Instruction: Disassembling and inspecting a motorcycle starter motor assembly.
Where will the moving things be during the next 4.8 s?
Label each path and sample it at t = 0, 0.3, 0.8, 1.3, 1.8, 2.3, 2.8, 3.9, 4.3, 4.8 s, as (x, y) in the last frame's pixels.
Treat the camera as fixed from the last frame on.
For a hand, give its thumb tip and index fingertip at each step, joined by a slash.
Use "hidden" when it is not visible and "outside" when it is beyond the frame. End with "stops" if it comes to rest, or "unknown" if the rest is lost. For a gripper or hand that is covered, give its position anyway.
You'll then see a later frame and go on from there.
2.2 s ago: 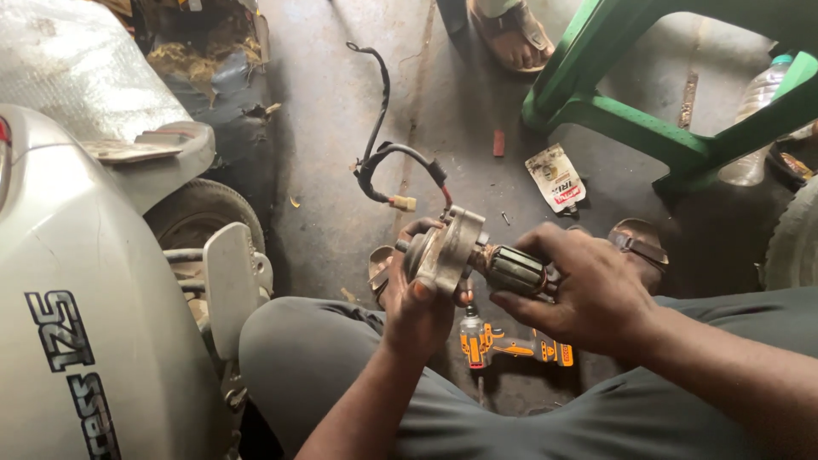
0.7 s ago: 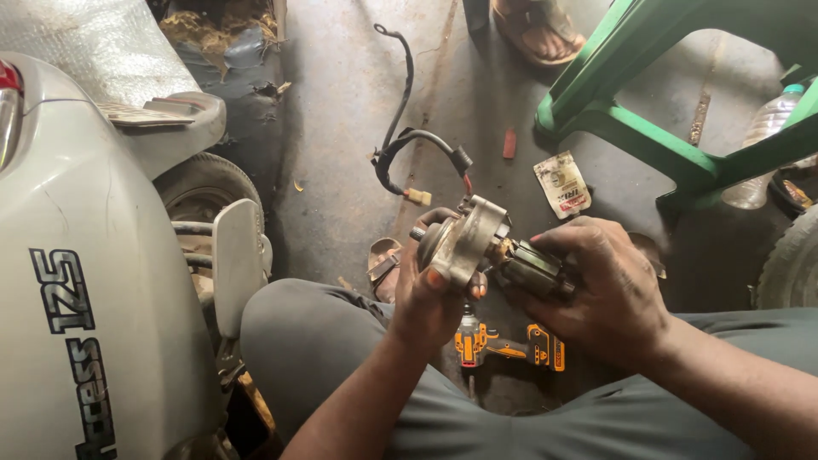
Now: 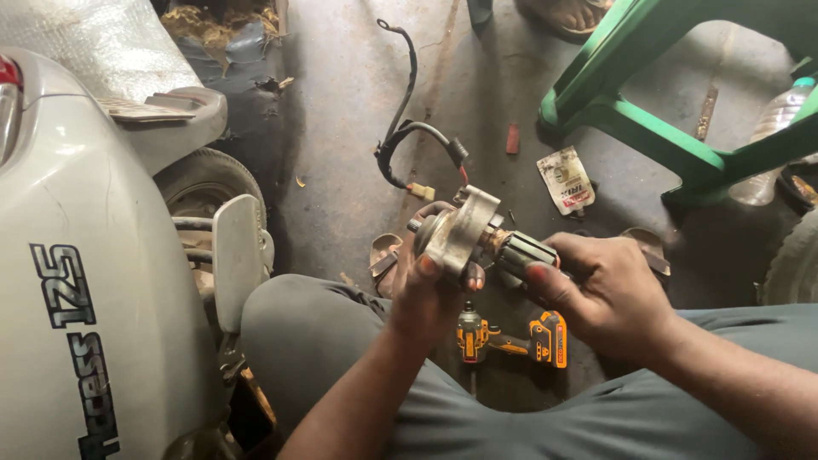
starter motor assembly with cable: (476, 238) (472, 234) (470, 234) (478, 233) (473, 237) (504, 262) (526, 274) (514, 281) (517, 288) (499, 258)
left hand: (421, 261)/(452, 210) (410, 253)/(447, 206) (402, 243)/(462, 203) (417, 249)/(465, 206) (414, 261)/(454, 215) (476, 303)/(470, 220) (520, 326)/(509, 232) (500, 316)/(499, 243) (493, 311)/(495, 243) (473, 285)/(472, 227)
right hand: (527, 281)/(533, 267) (517, 289)/(541, 233) (505, 286)/(531, 229) (506, 280)/(524, 220) (503, 284)/(519, 224) (541, 325)/(571, 193) (547, 337)/(576, 224) (536, 339)/(545, 222) (537, 343)/(543, 224) (527, 310)/(545, 203)

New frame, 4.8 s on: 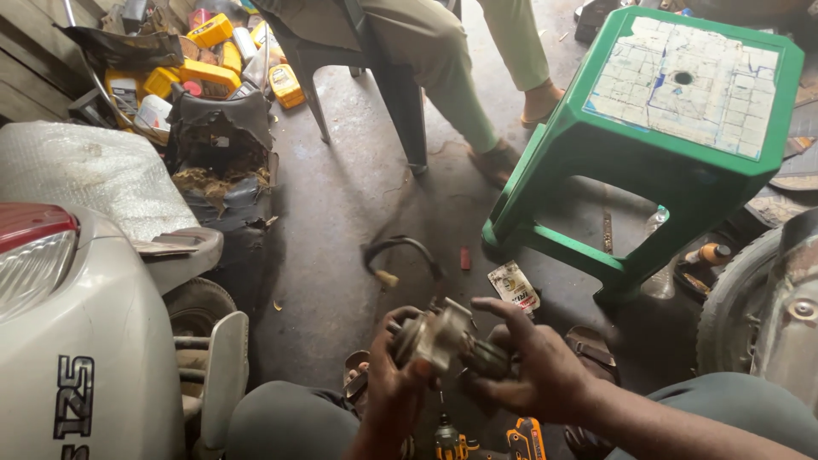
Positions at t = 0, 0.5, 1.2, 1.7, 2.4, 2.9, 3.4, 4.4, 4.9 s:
starter motor assembly with cable: (447, 342) (437, 329) (449, 321) (451, 312) (431, 330) (431, 335) (433, 334) (430, 335) (426, 336)
left hand: (424, 364)/(425, 318) (408, 355)/(412, 312) (411, 339)/(427, 310) (426, 323)/(420, 284) (401, 317)/(410, 290) (402, 318)/(410, 294) (408, 316)/(415, 294) (402, 314)/(409, 297) (397, 313)/(407, 299)
right hand: (478, 387)/(478, 295) (483, 351)/(483, 343) (489, 348)/(486, 349) (477, 337)/(484, 322) (440, 388)/(458, 346) (441, 385)/(476, 366) (447, 380)/(467, 353) (445, 386)/(461, 349) (441, 389)/(449, 342)

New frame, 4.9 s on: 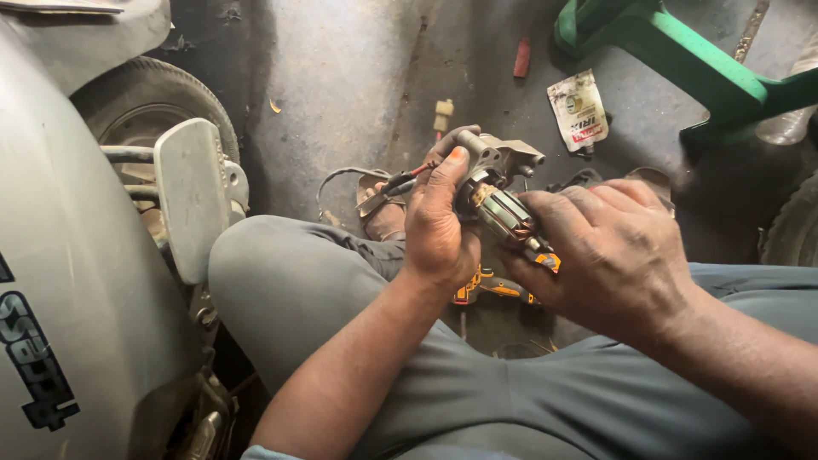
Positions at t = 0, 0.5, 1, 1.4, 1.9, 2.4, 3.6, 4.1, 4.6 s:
starter motor assembly with cable: (493, 189) (478, 183) (463, 181) (473, 178) (458, 178) (433, 162) (410, 163) (414, 176) (358, 156)
dark-handled screwdriver: hidden hidden hidden hidden hidden (577, 149) (485, 236) (469, 239) (454, 223)
left hand: (455, 153)/(471, 133) (435, 152)/(451, 128) (415, 158)/(434, 135) (428, 148)/(447, 124) (411, 145)/(435, 125) (375, 138)/(410, 108) (343, 143)/(424, 126) (351, 154)/(422, 140) (297, 146)/(366, 121)
right hand: (505, 258)/(529, 202) (531, 231)/(549, 142) (534, 234)/(540, 223) (516, 213)/(517, 191) (538, 215)/(544, 179) (582, 183)/(566, 157) (517, 255)/(501, 226) (494, 259)/(478, 231) (498, 256)/(488, 215)

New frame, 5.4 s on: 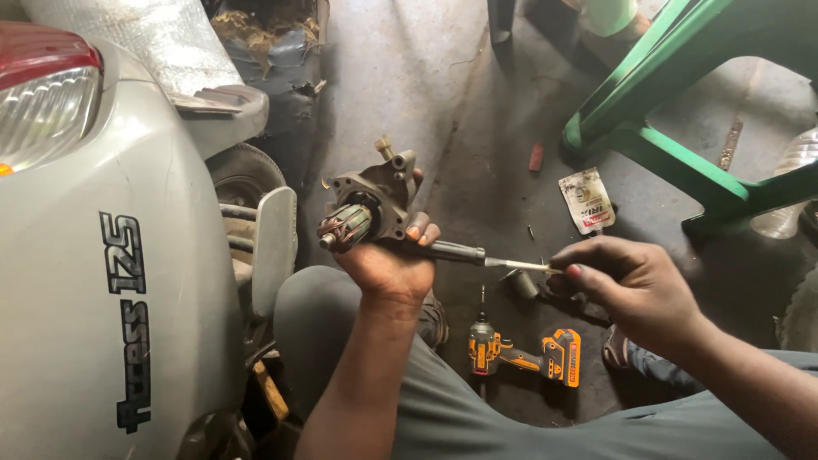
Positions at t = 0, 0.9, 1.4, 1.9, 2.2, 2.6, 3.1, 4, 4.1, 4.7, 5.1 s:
starter motor assembly with cable: (366, 208) (422, 217) (410, 212) (406, 207) (402, 205) (408, 200) (409, 201) (430, 198) (440, 201) (466, 227) (451, 223)
dark-handled screwdriver: (467, 256) (490, 271) (487, 266) (482, 263) (480, 264) (480, 265) (479, 265) (487, 263) (496, 273) (509, 281) (632, 254)
left hand: (328, 208)/(383, 161) (384, 202)/(449, 178) (372, 197)/(436, 170) (364, 199)/(425, 171) (380, 197)/(427, 168) (386, 190)/(435, 169) (389, 193)/(437, 170) (383, 187)/(442, 168) (395, 196)/(456, 174) (419, 213)/(483, 197) (398, 203)/(437, 166)
right hand: (573, 272)/(557, 265) (534, 280)/(517, 262) (531, 293)/(530, 278) (542, 293)/(522, 265) (534, 304)/(512, 290) (537, 316)/(527, 284) (522, 302)/(510, 293) (513, 292)/(512, 291) (514, 299)/(511, 281) (514, 296)/(512, 280) (619, 285)/(606, 257)

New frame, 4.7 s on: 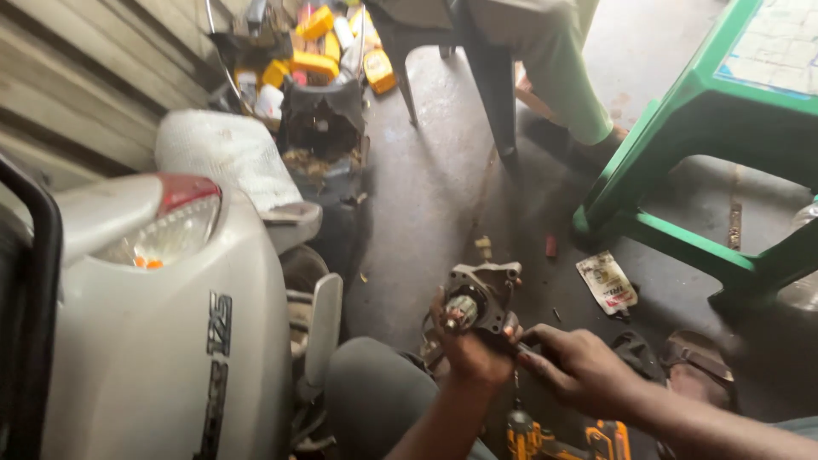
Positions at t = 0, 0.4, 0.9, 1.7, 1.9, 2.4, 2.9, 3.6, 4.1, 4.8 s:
starter motor assembly with cable: (476, 299) (462, 295) (486, 298) (496, 304) (492, 305) (487, 306) (494, 310) (494, 316) (491, 318) (501, 339)
dark-handled screwdriver: (518, 342) (618, 311) (575, 316) (549, 317) (545, 318) (545, 320) (538, 326) (539, 337) (551, 345) (544, 360)
left hand: (436, 290)/(487, 274) (418, 282)/(447, 252) (461, 281)/(468, 261) (476, 283)/(481, 269) (473, 283)/(478, 270) (470, 285)/(476, 272) (480, 289)/(484, 274) (471, 292)/(484, 282) (470, 296)/(481, 284) (484, 313)/(495, 308)
right hand: (524, 356)/(522, 343) (612, 338)/(598, 316) (591, 336)/(576, 298) (558, 336)/(545, 299) (557, 338)/(544, 300) (557, 340)/(540, 302) (557, 359)/(530, 310) (543, 355)/(527, 316) (559, 361)/(542, 329) (552, 378)/(538, 336)

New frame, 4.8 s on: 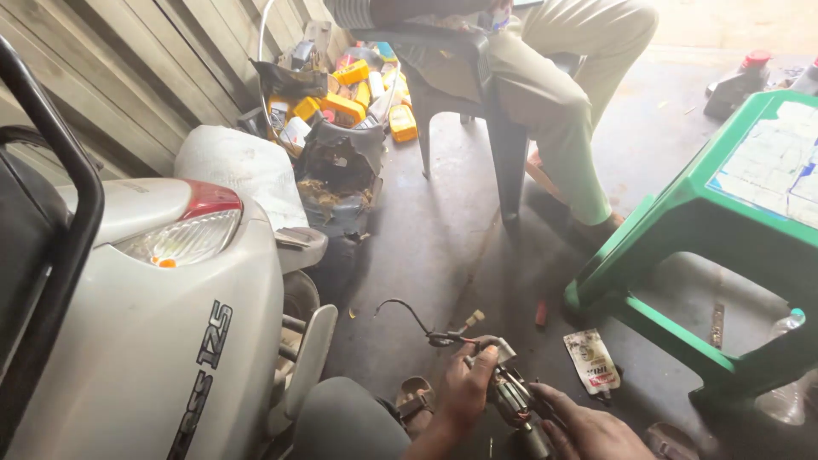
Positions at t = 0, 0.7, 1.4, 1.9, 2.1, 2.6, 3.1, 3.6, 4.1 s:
starter motor assembly with cable: (502, 377) (504, 391) (491, 361) (481, 333) (483, 333) (488, 347) (493, 356) stops
dark-handled screwdriver: (539, 406) (545, 420) (572, 389) (582, 389) (551, 398) (540, 399) (544, 415) stops
left hand: (490, 348)/(500, 344) (488, 359)/(497, 359) (469, 330)/(486, 335) (449, 308)/(481, 314) (449, 308)/(483, 314) (462, 320)/(491, 328) (465, 325)/(497, 335) (470, 328)/(500, 337) (471, 330)/(503, 345)
right hand: (546, 426)/(536, 381) (545, 436)/(538, 394) (571, 413)/(566, 370) (601, 414)/(601, 374) (565, 426)/(557, 389) (551, 429)/(545, 388) (556, 442)/(543, 398) stops

